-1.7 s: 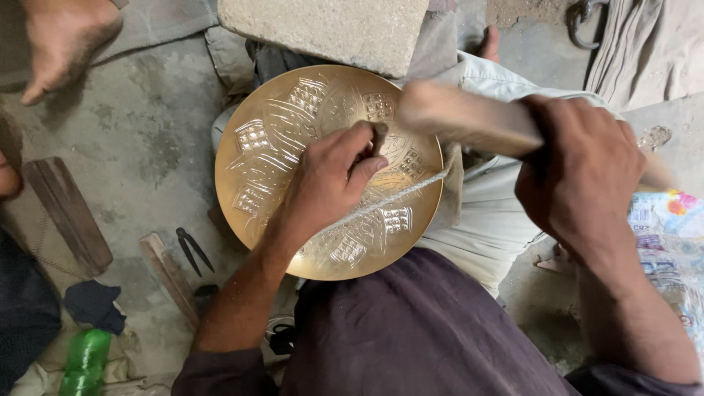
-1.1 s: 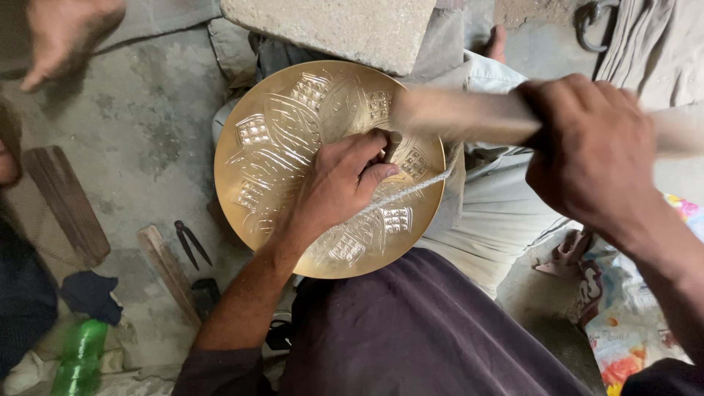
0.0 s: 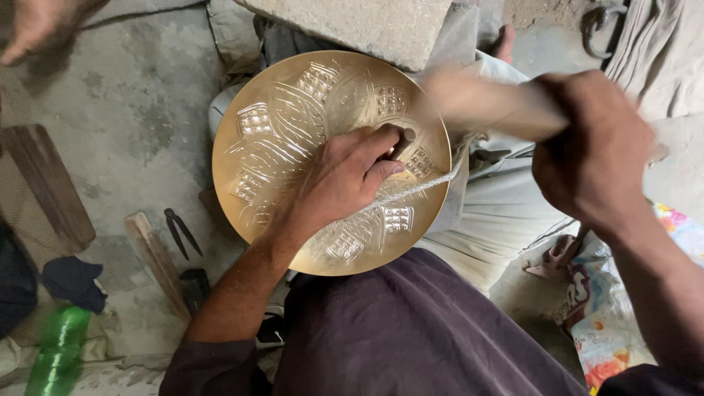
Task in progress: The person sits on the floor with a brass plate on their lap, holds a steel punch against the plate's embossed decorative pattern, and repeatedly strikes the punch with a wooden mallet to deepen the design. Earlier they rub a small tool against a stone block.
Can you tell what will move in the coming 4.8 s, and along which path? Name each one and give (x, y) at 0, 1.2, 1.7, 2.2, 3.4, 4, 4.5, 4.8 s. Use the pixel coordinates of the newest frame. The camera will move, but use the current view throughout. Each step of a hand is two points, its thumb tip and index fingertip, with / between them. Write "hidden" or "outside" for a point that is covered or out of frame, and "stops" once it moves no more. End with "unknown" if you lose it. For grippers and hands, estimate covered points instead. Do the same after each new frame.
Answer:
wooden mallet stick: (533, 116) (549, 120) (553, 130) (551, 145) (557, 121) (564, 95) (543, 127) (554, 102)
left hand: (402, 165)/(395, 146) (401, 162)/(402, 139) (401, 163)/(403, 138) (400, 156)/(401, 135) (403, 157)/(399, 132) (403, 158)/(403, 131) stops
right hand: (555, 130)/(542, 88) (547, 138)/(545, 104) (567, 142)/(549, 106) (558, 154)/(545, 125) (549, 130)/(535, 90) (526, 146)/(541, 81) (551, 140)/(536, 101) (528, 139)/(533, 107)

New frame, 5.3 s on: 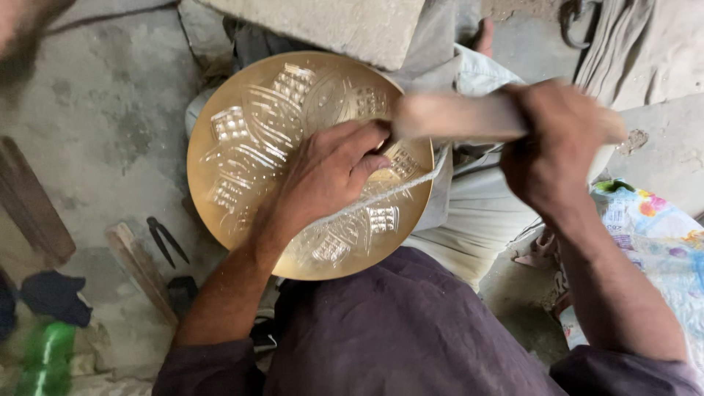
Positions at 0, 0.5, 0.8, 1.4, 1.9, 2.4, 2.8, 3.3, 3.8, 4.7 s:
wooden mallet stick: (512, 119) (515, 124) (513, 115) (520, 127) (513, 143) (531, 137) (517, 158) (522, 150) (542, 124) (525, 108)
left hand: (387, 157)/(390, 132) (389, 159)/(393, 134) (387, 161)/(390, 139) (385, 161)/(391, 135) (388, 162)/(394, 133) (388, 162)/(397, 135) (388, 165)/(397, 138) (394, 163)/(384, 146) (392, 164)/(387, 143) (392, 164)/(388, 142)
right hand: (523, 121)/(504, 91) (540, 132)/(518, 107) (533, 131)/(524, 114) (538, 137)/(514, 108) (524, 150)/(513, 117) (500, 175)/(527, 121) (504, 189)/(518, 147) (518, 176)/(527, 130) (524, 135)/(538, 83) (529, 117)/(523, 80)

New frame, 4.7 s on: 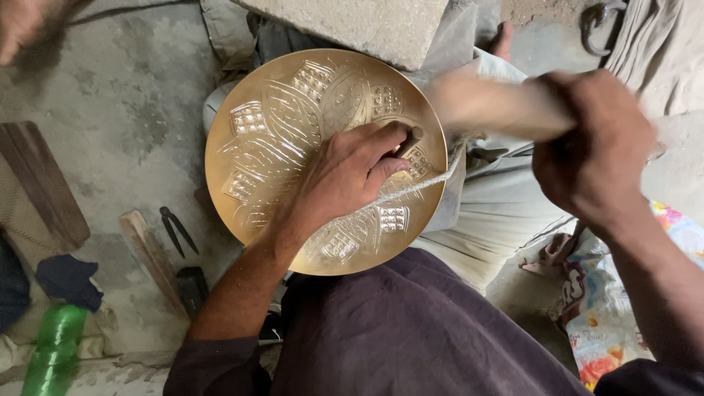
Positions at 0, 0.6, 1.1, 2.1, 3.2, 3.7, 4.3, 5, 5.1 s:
wooden mallet stick: (544, 113) (600, 89) (560, 119) (600, 103) (586, 125) (564, 165) (551, 181) (585, 144) (584, 136)
steel punch: (408, 143) (408, 143) (408, 141) (416, 140) (418, 144) (415, 151) (421, 153) (415, 142) (413, 149)
left hand: (406, 164)/(403, 142) (405, 161)/(406, 138) (403, 161)/(403, 141) (414, 159)/(412, 138) (411, 163)/(414, 139) (408, 163)/(419, 143) (410, 166)/(425, 144) (422, 165)/(416, 139) (420, 166)/(416, 142)
right hand: (548, 122)/(544, 84) (544, 144)/(560, 98) (552, 156)/(550, 116) (565, 142)/(585, 90) (558, 159)/(571, 107) (567, 162)/(547, 132) (550, 199)/(560, 154) (583, 158)/(597, 117) (583, 151)/(594, 109)

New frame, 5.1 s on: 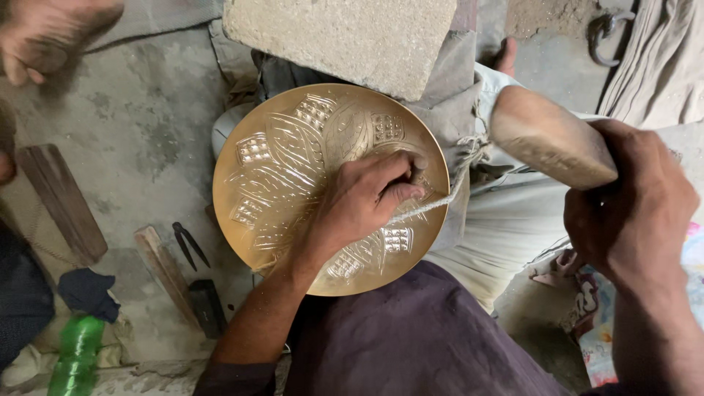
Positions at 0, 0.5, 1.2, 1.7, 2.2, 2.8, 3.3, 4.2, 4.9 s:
wooden mallet stick: (588, 160) (577, 157) (572, 148) (593, 134) (595, 128) (579, 168) (566, 190) (538, 195) (565, 101)
steel punch: (416, 172) (416, 179) (416, 180) (423, 179) (424, 176) (418, 178) (361, 157) (375, 124) (399, 142)
left hand: (423, 189)/(419, 165) (425, 198)/(418, 182) (424, 197)/(419, 182) (425, 195)/(423, 176) (422, 193)/(423, 174) (421, 192)/(421, 169) (388, 157)/(390, 145) (386, 146)/(379, 102) (408, 158)/(403, 136)
right hand: (588, 174)/(597, 134) (588, 160)/(568, 117) (577, 168)/(556, 130) (578, 139)/(571, 131) (555, 162)/(579, 107) (590, 163)/(577, 138) (573, 211)/(585, 165) (515, 204)/(554, 180) (551, 155)/(593, 72)

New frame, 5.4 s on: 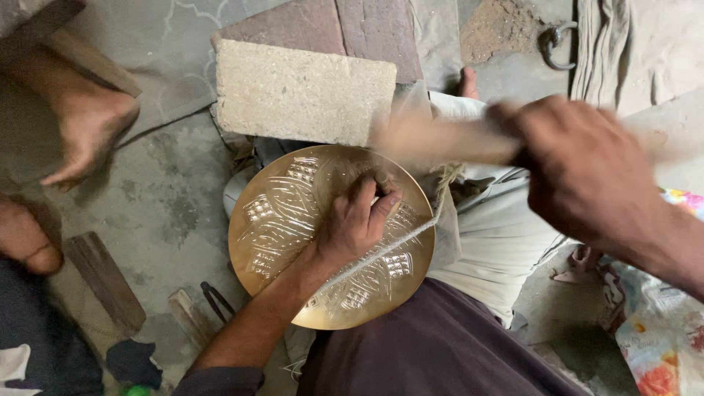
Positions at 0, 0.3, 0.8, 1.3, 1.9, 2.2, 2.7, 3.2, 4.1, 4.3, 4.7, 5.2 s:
wooden mallet stick: (523, 143) (539, 139) (532, 150) (542, 174) (506, 150) (536, 149) (506, 136) (523, 149) (497, 133) (472, 127) (444, 104) (457, 86)
steel punch: (382, 184) (379, 188) (379, 189) (375, 199) (377, 190) (371, 203) (384, 187) (388, 181) (356, 195) stops
left hand: (396, 196)/(383, 186) (395, 198)/(387, 186) (394, 200)/(386, 178) (392, 201)/(388, 184) (392, 204)/(383, 185) (391, 201)/(383, 183) (396, 200)/(386, 184) (398, 195)/(390, 178) (377, 198)/(365, 194) (376, 203)/(362, 191) (378, 200)/(368, 199) (378, 199)/(367, 198)
right hand: (541, 146)/(503, 113) (543, 137)/(507, 109) (519, 166)/(533, 114) (528, 168)/(500, 138) (522, 173)/(506, 124) (509, 158)/(495, 117) (519, 149)/(493, 121) (531, 151)/(501, 121) (518, 150)/(494, 104) (483, 130)/(448, 106) (456, 137)/(426, 102) (445, 131)/(432, 66)

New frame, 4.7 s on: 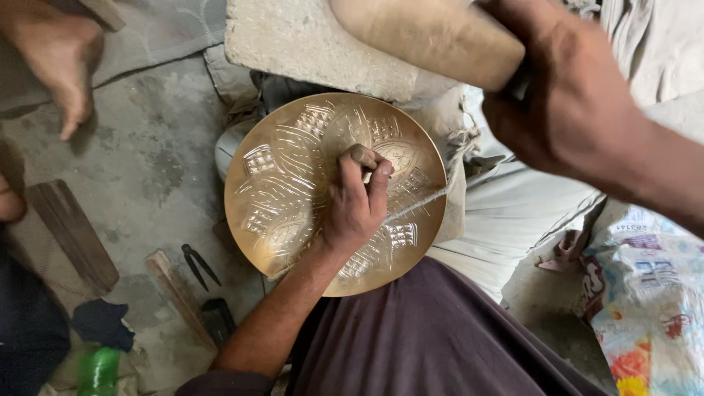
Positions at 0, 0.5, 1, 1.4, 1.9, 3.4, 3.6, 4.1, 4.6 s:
wooden mallet stick: (484, 53) (503, 32) (515, 23) (523, 65) (510, 87) (517, 125) (521, 131) (565, 115) (570, 110)
steel punch: (365, 158) (365, 160) (367, 161) (369, 173) (368, 162) (371, 163) (372, 167) (320, 158) (381, 154)
left hand: (386, 166)/(374, 164) (386, 164)/(375, 162) (387, 166)/(376, 165) (388, 169)/(376, 162) (388, 170)/(375, 160) (387, 174)/(377, 166) (388, 175)/(377, 172) (340, 156)/(332, 148) (394, 170)/(384, 142)
right hand: (490, 93)/(464, 49) (481, 84)/(477, 6) (503, 69)/(477, 15) (505, 77)/(476, 53) (511, 80)/(496, 67) (514, 121)/(506, 88) (513, 132)/(520, 98) (556, 145)/(599, 116) (509, 170)/(534, 146)

